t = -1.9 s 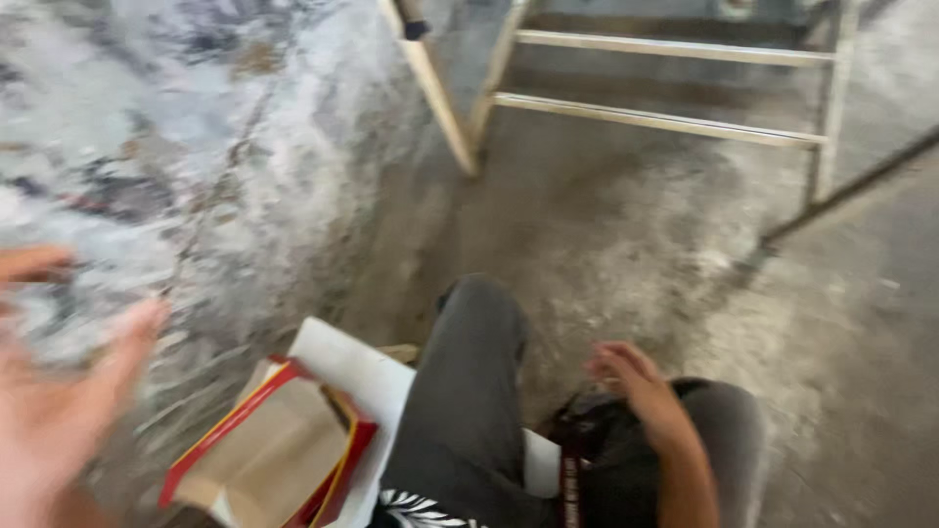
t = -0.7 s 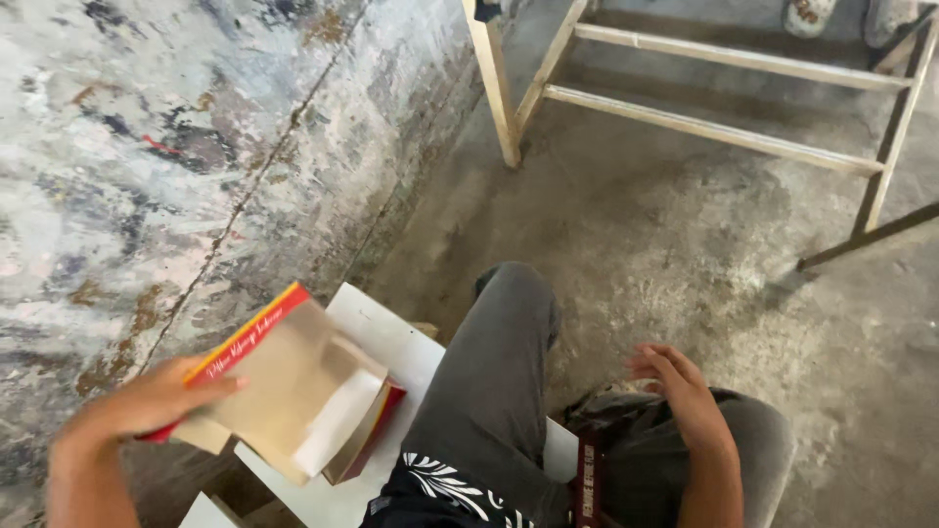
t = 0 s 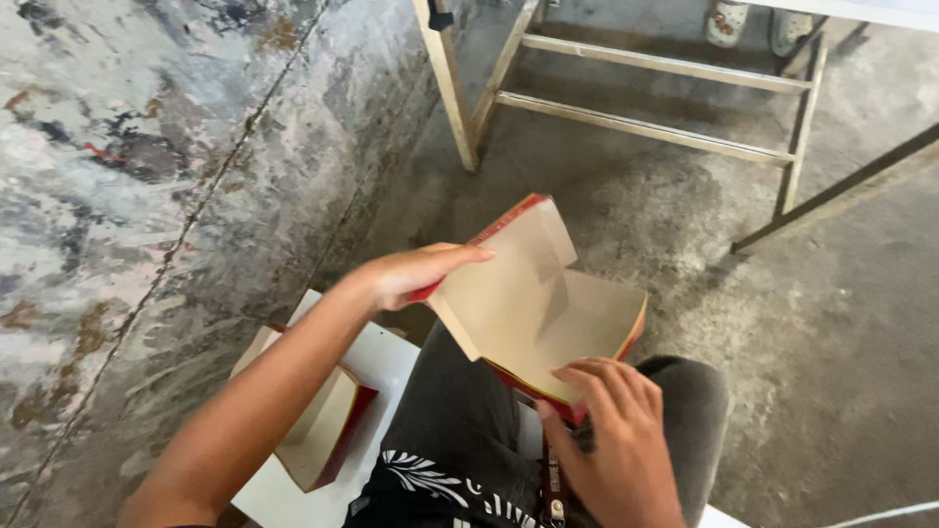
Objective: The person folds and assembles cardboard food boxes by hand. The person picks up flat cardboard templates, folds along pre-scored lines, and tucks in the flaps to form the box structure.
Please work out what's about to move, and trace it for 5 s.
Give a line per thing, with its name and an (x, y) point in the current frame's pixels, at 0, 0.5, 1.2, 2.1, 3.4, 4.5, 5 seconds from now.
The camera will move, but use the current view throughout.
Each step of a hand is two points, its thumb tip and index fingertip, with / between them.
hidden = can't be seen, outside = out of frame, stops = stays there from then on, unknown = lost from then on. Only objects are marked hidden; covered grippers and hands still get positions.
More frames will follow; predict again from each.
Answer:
red and yellow cardboard clamshell box: (540, 311) (605, 372) (538, 401) (573, 392) (615, 420) (615, 410) (615, 407)
left hand: (488, 254)/(506, 267) (585, 333)/(573, 337) (586, 446)/(560, 431) (546, 390)/(558, 396) outside/(604, 521) (612, 514)/(604, 509) (611, 509)/(601, 506)
right hand: (545, 410)/(565, 372) (511, 399)/(537, 380) (563, 464)/(568, 452) (546, 444)/(559, 432) outside outside outside

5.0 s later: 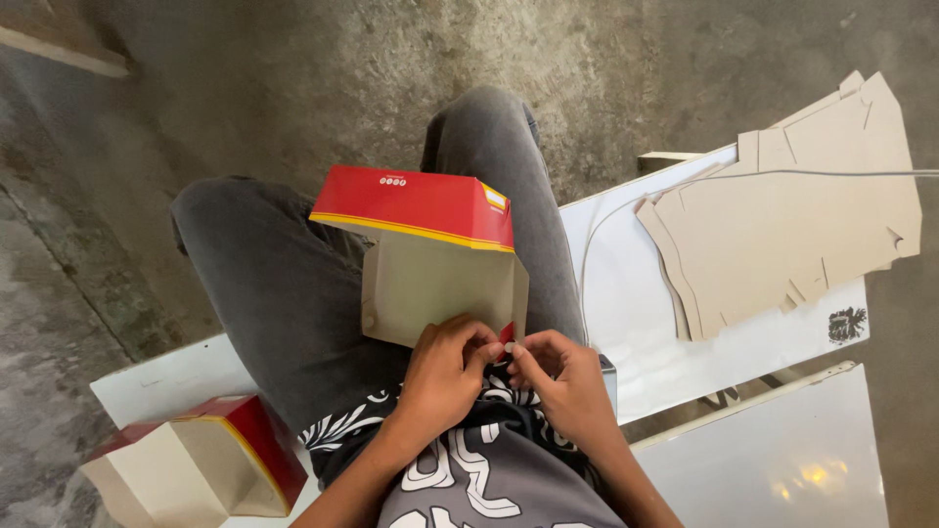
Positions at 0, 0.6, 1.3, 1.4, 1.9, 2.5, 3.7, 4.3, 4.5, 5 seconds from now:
red and yellow cardboard clamshell box: (433, 257) (434, 259) (435, 263) (441, 255) (406, 278) (375, 283) (379, 264) (376, 266) (375, 269) (443, 279)
left hand: (498, 346)/(491, 348) (501, 346)/(496, 347) (505, 353)/(492, 346) (502, 356)/(490, 352) (434, 378)/(429, 375) (397, 371)/(399, 370) (406, 355)/(410, 356) (410, 361)/(408, 365) (410, 368)/(409, 363) (484, 375)/(475, 376)
right hand: (517, 351)/(514, 354) (519, 349)/(517, 353) (522, 351)/(526, 357) (522, 354)/(531, 362) (466, 389)/(461, 367) (426, 381)/(433, 361) (431, 368)/(431, 352) (427, 380)/(429, 360) (444, 381)/(444, 355) (542, 349)/(555, 335)

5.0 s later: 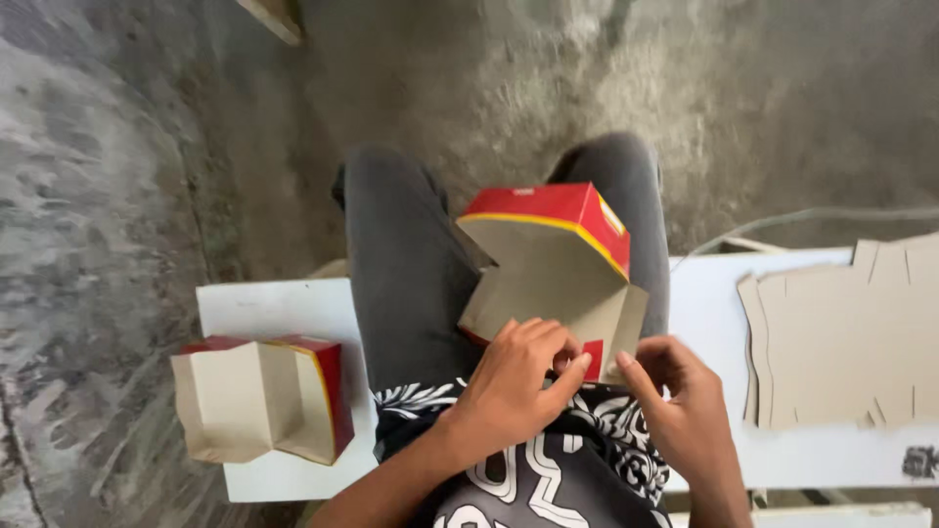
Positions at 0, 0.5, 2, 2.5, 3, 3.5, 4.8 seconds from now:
red and yellow cardboard clamshell box: (555, 279) (549, 257) (559, 256) (552, 255) (553, 254) (548, 258) (623, 289)
left hand: (588, 376)/(574, 376) (586, 364)/(577, 365) (578, 368)/(577, 360) (581, 374)/(588, 359) (585, 376)/(583, 368) (586, 367)/(583, 365) (560, 436)/(545, 441)
right hand: (632, 371)/(643, 361) (611, 379)/(604, 386) (603, 386)/(595, 382) (593, 388)/(588, 384) (595, 389)/(595, 387) (605, 375)/(600, 368) (714, 277)/(723, 228)

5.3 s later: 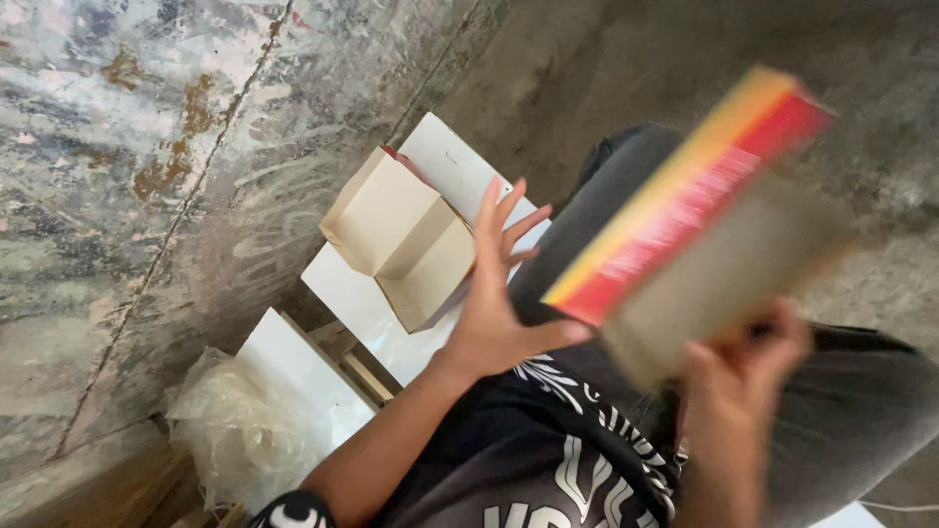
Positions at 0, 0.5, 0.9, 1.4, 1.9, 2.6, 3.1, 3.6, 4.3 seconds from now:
red and yellow cardboard clamshell box: (704, 235) (446, 251) (537, 311) (573, 291) (564, 297) (571, 306) (576, 313) (452, 227) (388, 235)
left hand: (587, 339)/(505, 189) (375, 233)/(363, 230) (498, 256)/(494, 241) (526, 234)/(508, 213) (534, 269)/(549, 257) (544, 295)/(572, 275) (545, 295)/(555, 269) (383, 203)/(348, 180) (346, 234)/(313, 232)
right hand: (693, 361)/(776, 312) (547, 263)/(594, 189) (601, 300)/(606, 288) (636, 272)/(660, 267) (600, 320)/(618, 298) (600, 319)/(602, 297) (630, 328)/(636, 309) (507, 250)/(511, 191) (467, 247)/(476, 246)

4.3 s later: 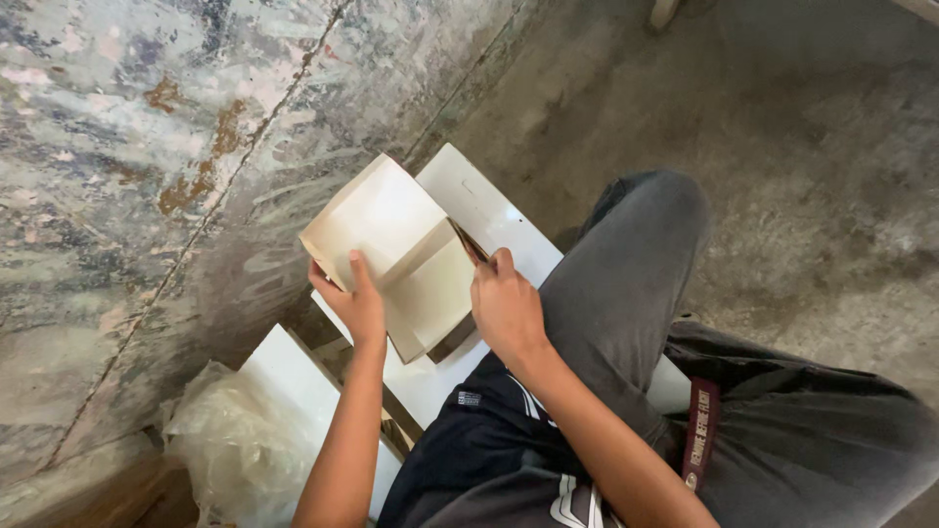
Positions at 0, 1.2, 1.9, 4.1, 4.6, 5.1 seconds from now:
red and yellow cardboard clamshell box: (396, 260) (420, 257) (382, 260) hidden hidden hidden
left hand: (355, 256)/(320, 251) (396, 262)/(369, 246) (349, 262)/(340, 260) unknown
right hand: (474, 276)/(481, 275) (485, 271)/(496, 279) (438, 274)/(457, 250) outside outside unknown

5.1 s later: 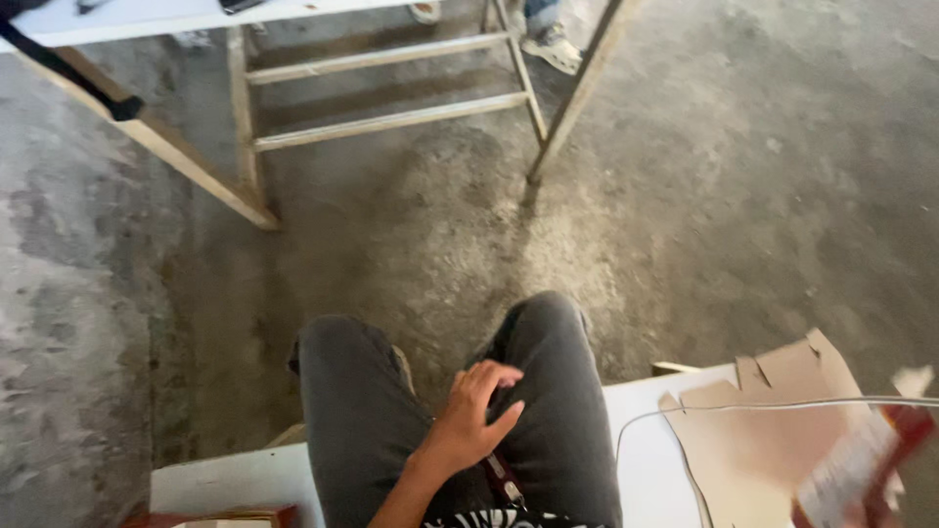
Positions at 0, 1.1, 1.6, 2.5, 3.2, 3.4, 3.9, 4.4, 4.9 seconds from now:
flat die-cut cardboard box template: hidden (480, 302) (314, 385) (305, 372) (308, 357) (311, 358) (334, 365) (312, 376) (306, 374)
left hand: (520, 407)/(519, 378) (392, 360)/(404, 344) (284, 482)/(290, 468) (343, 496)/(338, 472) (315, 453)/(260, 457) (324, 459)/(339, 482) (336, 462)/(352, 480) (342, 464)/(350, 487) (347, 461)/(359, 475)

